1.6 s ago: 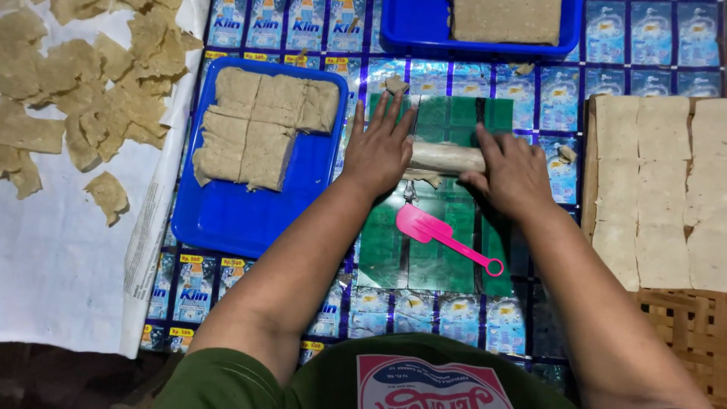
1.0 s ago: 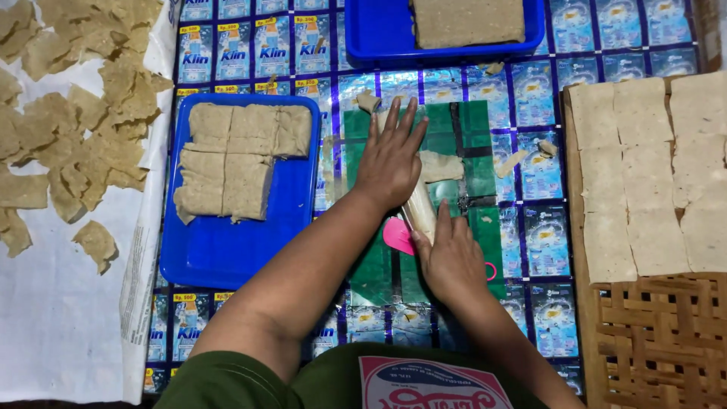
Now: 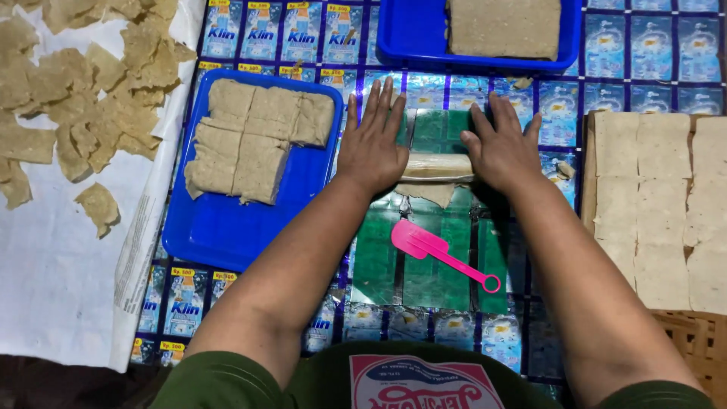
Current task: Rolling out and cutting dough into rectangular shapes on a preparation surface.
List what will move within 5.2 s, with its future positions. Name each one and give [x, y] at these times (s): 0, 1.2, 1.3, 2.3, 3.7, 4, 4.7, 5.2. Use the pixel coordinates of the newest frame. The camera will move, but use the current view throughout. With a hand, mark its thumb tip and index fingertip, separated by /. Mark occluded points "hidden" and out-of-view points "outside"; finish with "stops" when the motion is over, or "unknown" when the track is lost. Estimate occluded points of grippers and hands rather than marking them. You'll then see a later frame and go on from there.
wooden rolling pin: [437, 167] [434, 173] [435, 164] [447, 158] [445, 142] [448, 148] [441, 184] [441, 205]
small dough lump: [565, 169] [565, 169] [565, 169] [497, 196] [478, 200] [469, 199] hidden hidden
left hand: [398, 144]/[402, 96] [398, 135]/[393, 97] [394, 119]/[387, 76] [409, 194]/[387, 165] [410, 184]/[386, 157] [411, 187]/[390, 158] [420, 164]/[414, 135] [408, 203]/[402, 168]
right hand: [464, 132]/[475, 110] [471, 137]/[484, 102] [472, 116]/[489, 80] [500, 194]/[500, 185] [483, 197]/[488, 193] [489, 185]/[488, 190] [476, 174]/[489, 146] [471, 212]/[499, 174]

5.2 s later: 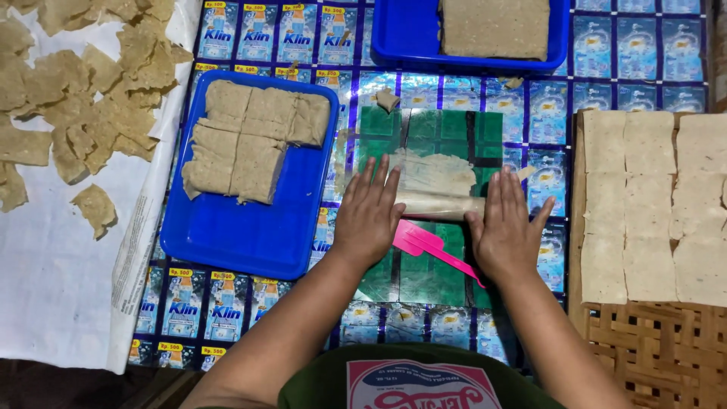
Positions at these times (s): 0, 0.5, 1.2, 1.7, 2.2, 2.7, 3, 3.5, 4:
wooden rolling pin: [437, 206] [434, 171] [437, 190] [437, 196] [441, 168] [436, 182] [364, 157] [353, 164] [350, 164]
pink plastic spatula: [433, 248] [433, 248] [433, 248] [433, 248] [433, 248] [419, 268] [474, 269] [490, 263] [475, 246]
left hand: [404, 204]/[398, 168] [402, 124]/[392, 89] [404, 186]/[396, 151] [403, 206]/[394, 169] [399, 124]/[386, 100] [391, 219]/[376, 186] [363, 237]/[361, 211] [365, 245]/[366, 217] [364, 241]/[365, 215]
right hand: [468, 213]/[495, 175] [476, 137]/[487, 102] [476, 177]/[493, 143] [468, 199]/[498, 164] [489, 126]/[504, 101] [427, 297]/[435, 279] [469, 278]/[481, 280] [488, 262]/[494, 273] [472, 251]/[482, 253]

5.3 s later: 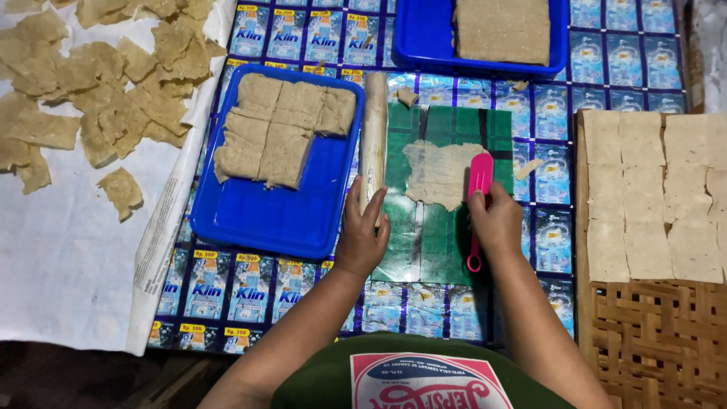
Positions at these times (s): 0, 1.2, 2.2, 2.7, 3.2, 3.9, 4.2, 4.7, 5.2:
pink plastic spatula: [478, 191] [424, 212] [535, 171] [520, 160] [489, 157] [516, 163] [530, 195] [501, 196] [457, 191]
right hand: [474, 195]/[480, 203] [426, 223]/[435, 224] [534, 172]/[540, 174] [519, 163]/[524, 158] [493, 163]/[497, 162] [516, 168]/[522, 162] [532, 198]/[533, 191] [509, 199]/[508, 194] [462, 195]/[462, 193]

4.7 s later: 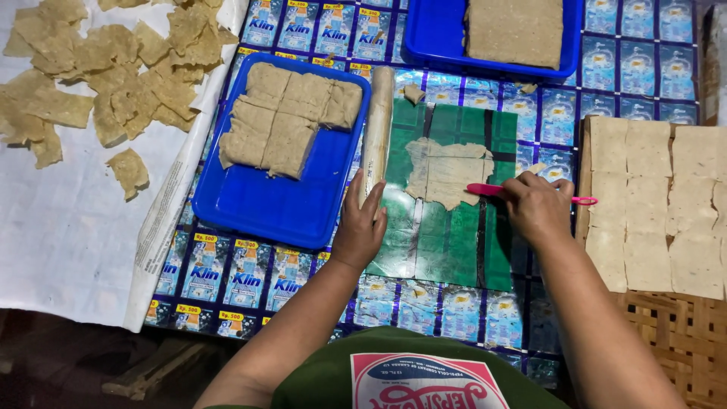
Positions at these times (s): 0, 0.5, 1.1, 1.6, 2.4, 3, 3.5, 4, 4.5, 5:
pink plastic spatula: [499, 192] [455, 185] [505, 162] [478, 158] [534, 144] [515, 167] [516, 171] [514, 173] [520, 189] [498, 200]
right hand: [508, 198]/[507, 193] [461, 191]/[461, 190] [515, 176]/[517, 169] [488, 166]/[488, 161] [534, 158]/[542, 152] [520, 177]/[527, 164] [523, 180]/[523, 157] [520, 186]/[517, 158] [525, 201]/[529, 175] [506, 227]/[504, 190]

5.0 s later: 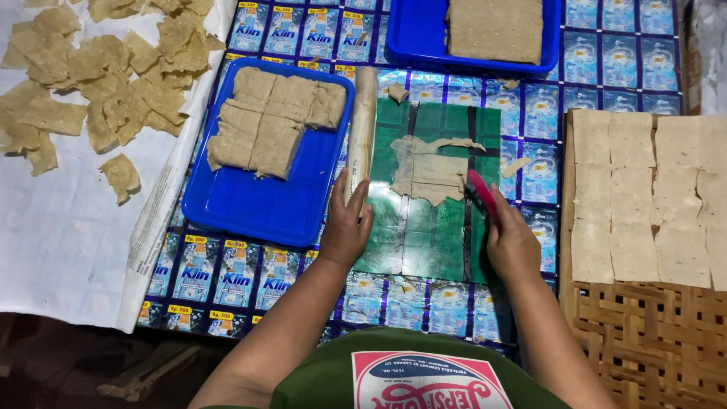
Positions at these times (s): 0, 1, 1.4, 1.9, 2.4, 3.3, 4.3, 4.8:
pink plastic spatula: [486, 198] [485, 203] [485, 225] [444, 217] [421, 219] [487, 191] [499, 192] [508, 197]
thin rolled dough sheet: [437, 170] [437, 170] [437, 170] [437, 170] [437, 170] [458, 174] [501, 226] [612, 315]
ragged dough trimmings: hidden [435, 195] [433, 195] [421, 193] [404, 192] [416, 199] stops
left hand: [369, 206]/[370, 179] [369, 207]/[370, 180] [370, 207]/[370, 181] [369, 207]/[370, 181] [371, 205]/[369, 179] [455, 189]/[446, 170] [495, 215]/[491, 206] [603, 300]/[593, 293]
right hand: [494, 223]/[492, 187] [489, 224]/[491, 212] [471, 237]/[476, 240] [444, 240]/[451, 236] [430, 249]/[428, 235] [497, 202]/[482, 189] [541, 230]/[515, 219] [657, 340]/[637, 329]

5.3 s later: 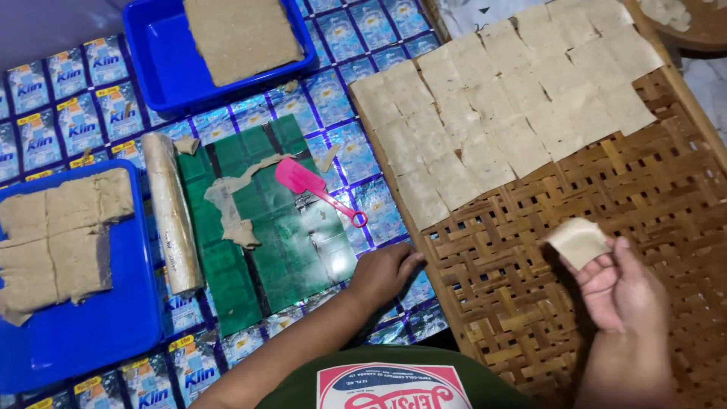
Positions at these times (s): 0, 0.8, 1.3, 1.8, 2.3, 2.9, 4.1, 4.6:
pink plastic spatula: [315, 189] [315, 189] [315, 189] [315, 189] [315, 189] [314, 220] [271, 203] [172, 300]
thin rolled dough sheet: [578, 242] [669, 86] [657, 105] [666, 99] hidden hidden hidden hidden
ragged dough trimmings: [239, 231] [239, 231] [239, 231] [239, 231] [239, 231] [239, 231] [246, 193] [140, 287]
left hand: [419, 257]/[410, 260] [425, 253]/[418, 257] [427, 251]/[420, 254] [424, 256]/[418, 263] [317, 260]/[318, 271] [220, 282]/[202, 262] [209, 288]/[190, 267] [74, 348]/[90, 332]
right hand: [623, 240]/[598, 241] [718, 81]/[695, 86] [698, 104]/[679, 109] [693, 104]/[674, 98] [382, 206]/[371, 198] [329, 224]/[306, 216] [261, 230]/[264, 225] [144, 330]/[143, 312]

